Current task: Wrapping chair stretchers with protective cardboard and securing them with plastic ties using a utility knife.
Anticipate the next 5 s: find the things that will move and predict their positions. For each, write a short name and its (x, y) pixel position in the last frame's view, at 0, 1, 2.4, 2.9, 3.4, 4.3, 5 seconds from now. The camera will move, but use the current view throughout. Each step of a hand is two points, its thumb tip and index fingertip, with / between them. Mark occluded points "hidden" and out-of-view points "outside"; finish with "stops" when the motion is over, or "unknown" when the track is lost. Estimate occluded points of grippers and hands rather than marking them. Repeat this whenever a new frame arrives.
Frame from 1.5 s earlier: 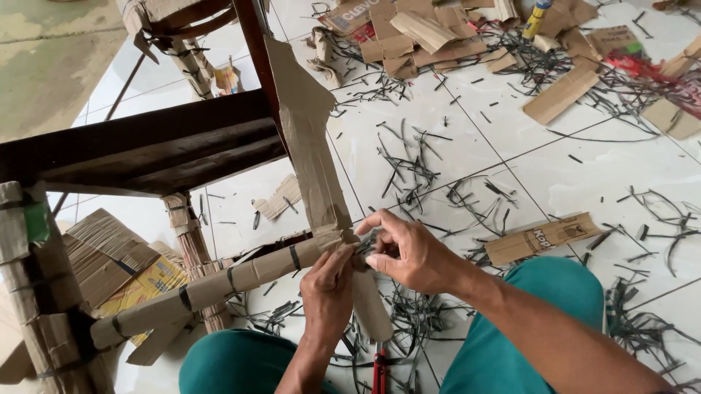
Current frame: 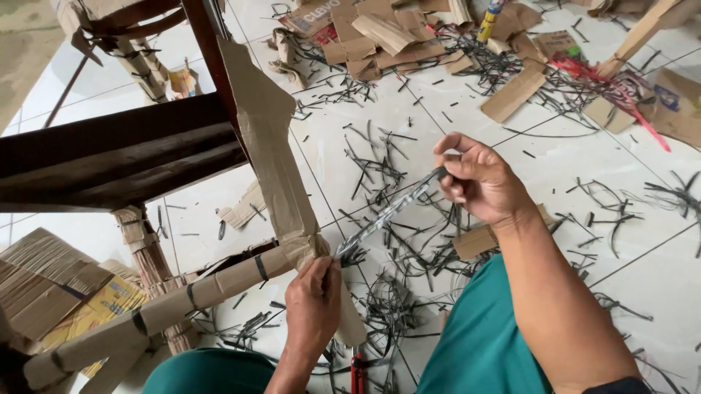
red utility knife: (357, 372) (357, 372) (357, 372) (357, 372) (357, 372) (357, 372) (368, 359)
black plastic tie strip: (389, 213) (344, 251) (352, 273) (348, 334) (376, 295) (388, 256) (387, 250)
long brown cardboard wrap: (283, 186) (284, 183) (283, 188) (286, 185) (291, 198) (293, 207) (282, 187)
left hand: (336, 265)/(338, 268) (332, 262)/(340, 272) (319, 275)/(324, 252) (325, 274)/(331, 256) (361, 278)/(367, 274) (376, 273)/(373, 277) (365, 276)/(368, 278)
right hand: (446, 168)/(441, 153) (361, 239)/(349, 225) (350, 275)/(354, 289) (378, 356)/(380, 360) (389, 321)/(400, 322) (376, 346)/(384, 353) (367, 361)/(371, 358)

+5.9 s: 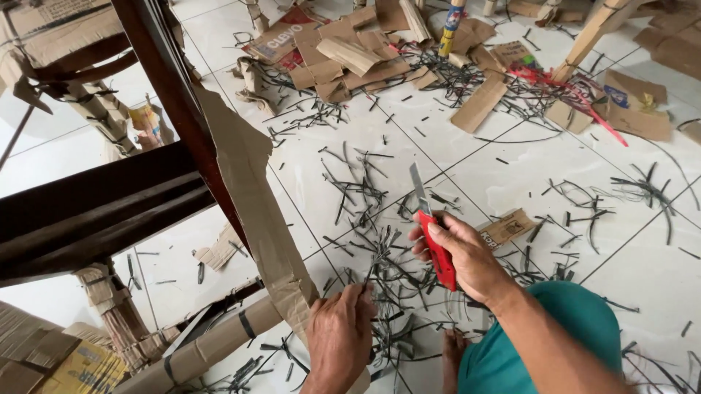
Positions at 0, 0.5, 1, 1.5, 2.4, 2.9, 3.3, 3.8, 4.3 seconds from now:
red utility knife: (434, 236) (424, 317) (371, 281) (377, 280) (408, 284) (487, 244) (413, 299) (443, 238) (425, 314)
black plastic tie strip: (368, 280) (357, 285) (351, 268) (353, 271) (359, 272) (349, 279) (348, 288) (403, 247) (307, 291)
left hand: (362, 299)/(369, 292) (363, 297)/(369, 305) (356, 295)/(353, 282) (364, 293)/(364, 293) (357, 289)/(360, 296) (356, 287)/(353, 288) (366, 293)/(349, 280) (383, 303)/(377, 308) (344, 278)/(355, 280)
right hand: (432, 228)/(413, 220) (398, 304)/(383, 259) (383, 292)/(362, 251) (383, 294)/(358, 255) (390, 288)/(379, 233) (467, 216)/(467, 196) (363, 278)/(372, 291) (431, 191)/(425, 197) (373, 281)/(373, 297)

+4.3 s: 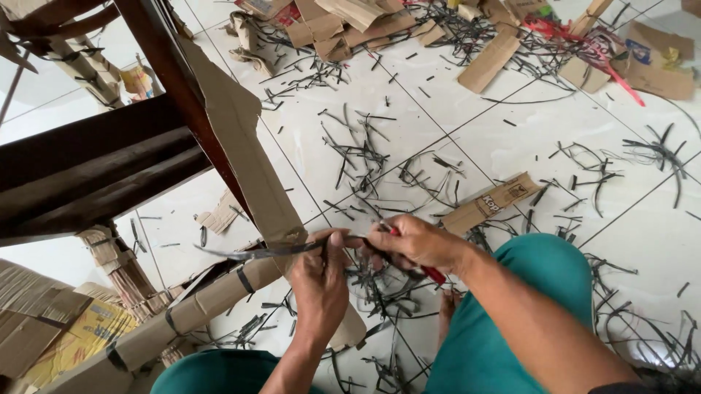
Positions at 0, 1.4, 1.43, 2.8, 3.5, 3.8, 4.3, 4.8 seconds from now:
red utility knife: (412, 256) (425, 231) (427, 230) (445, 254) (380, 234) (437, 247) (432, 234) (434, 257)
black plastic tie strip: (301, 247) (307, 183) (301, 185) (298, 201) (366, 234) (359, 258) (362, 231) (348, 244)
left hand: (339, 234)/(350, 236) (369, 245)/(364, 255) (366, 244)/(362, 250) (358, 237)/(359, 237) (356, 242)/(366, 238) (330, 235)/(347, 278) (363, 243)/(355, 259) (359, 250)/(342, 225)
right hand: (368, 238)/(368, 254) (406, 185)/(396, 176) (408, 186)/(395, 180) (424, 233)/(384, 237) (374, 242)/(355, 213) (373, 238)/(353, 214) (373, 238)/(375, 196) (409, 240)/(411, 214)

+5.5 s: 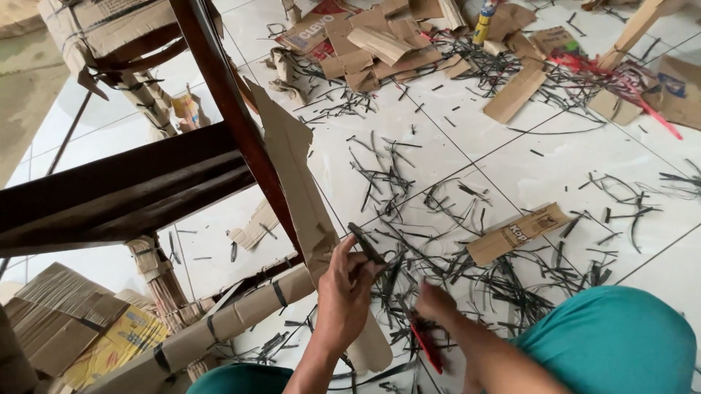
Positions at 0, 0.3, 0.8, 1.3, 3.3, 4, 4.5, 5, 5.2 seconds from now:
black plastic tie strip: (367, 245) (371, 246) (358, 243) (367, 243) (385, 267) (341, 231) (332, 248) (352, 311) (348, 312)
long brown cardboard wrap: (307, 208) (307, 211) (308, 202) (308, 205) (304, 215) (299, 208) (292, 215) (300, 226) (300, 222)
left hand: (370, 267)/(356, 237) (373, 262)/(356, 238) (369, 259)/(342, 237) (374, 265)/(349, 236) (371, 288)/(377, 255) (347, 279)/(337, 258) (337, 302)/(328, 302) (329, 305)/(348, 299) (322, 307)/(340, 300)
right hand: (423, 298)/(423, 284) (389, 228)/(385, 244) (377, 259)/(379, 263) (386, 260)/(387, 263) (657, 191)/(648, 188) (335, 254)/(322, 262) (327, 248)/(333, 245) (348, 319)/(348, 279) (348, 313)/(345, 275)

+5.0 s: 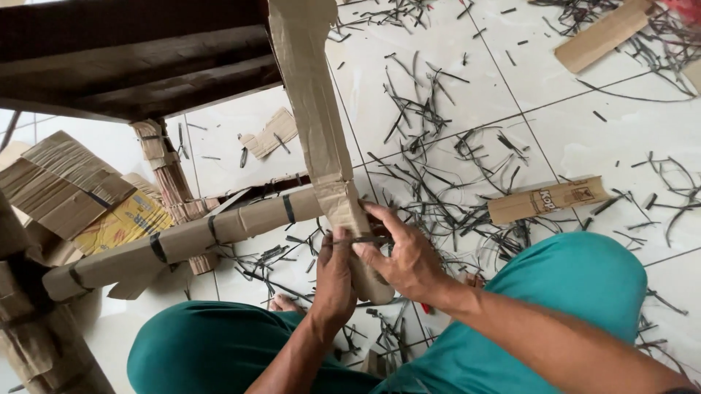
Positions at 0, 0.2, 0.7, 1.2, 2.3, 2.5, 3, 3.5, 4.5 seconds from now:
black plastic tie strip: (361, 240) (358, 240) (349, 234) (343, 238) (358, 215) (356, 202) (366, 211) (374, 217) (369, 207)
left hand: (339, 229)/(358, 227) (332, 229)/(350, 226) (337, 232)/(367, 232) (334, 247)/(360, 244) (332, 241)/(377, 238) (338, 238)/(371, 231) (334, 234)/(351, 231) (333, 231)/(359, 229) (338, 234)/(335, 228)
right hand: (357, 246)/(364, 207) (358, 241)/(362, 202) (348, 233)/(353, 188) (351, 234)/(360, 196) (347, 229)/(335, 227) (354, 220)/(345, 228) (373, 241)/(373, 245) (365, 230)/(368, 235) (375, 217)/(380, 222)

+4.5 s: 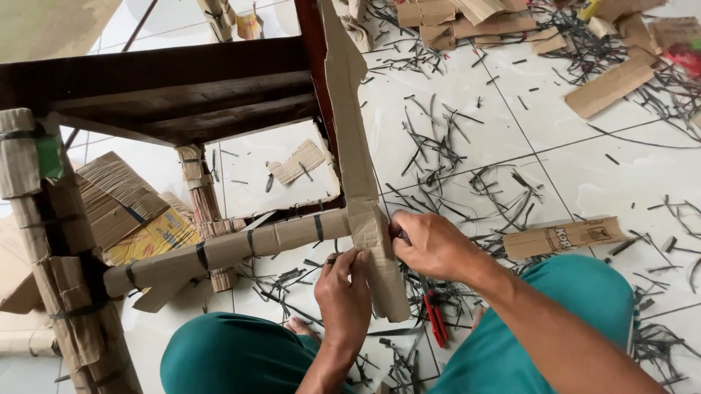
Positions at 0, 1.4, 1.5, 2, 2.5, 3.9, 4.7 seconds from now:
black plastic tie strip: (392, 232) (379, 239) (370, 246) (375, 238) (338, 232) (359, 278) (336, 260)
left hand: (363, 256)/(360, 251) (380, 252)/(389, 245) (380, 259)/(386, 265) (373, 235)/(386, 254) (371, 237)/(383, 250) (369, 248)/(363, 244) (349, 252)/(345, 259)
right hand: (398, 241)/(403, 246) (396, 242)/(380, 224) (389, 243)/(367, 230) (425, 197)/(413, 191) (380, 236)/(380, 237) (372, 239)/(376, 240) (407, 236)/(398, 243)

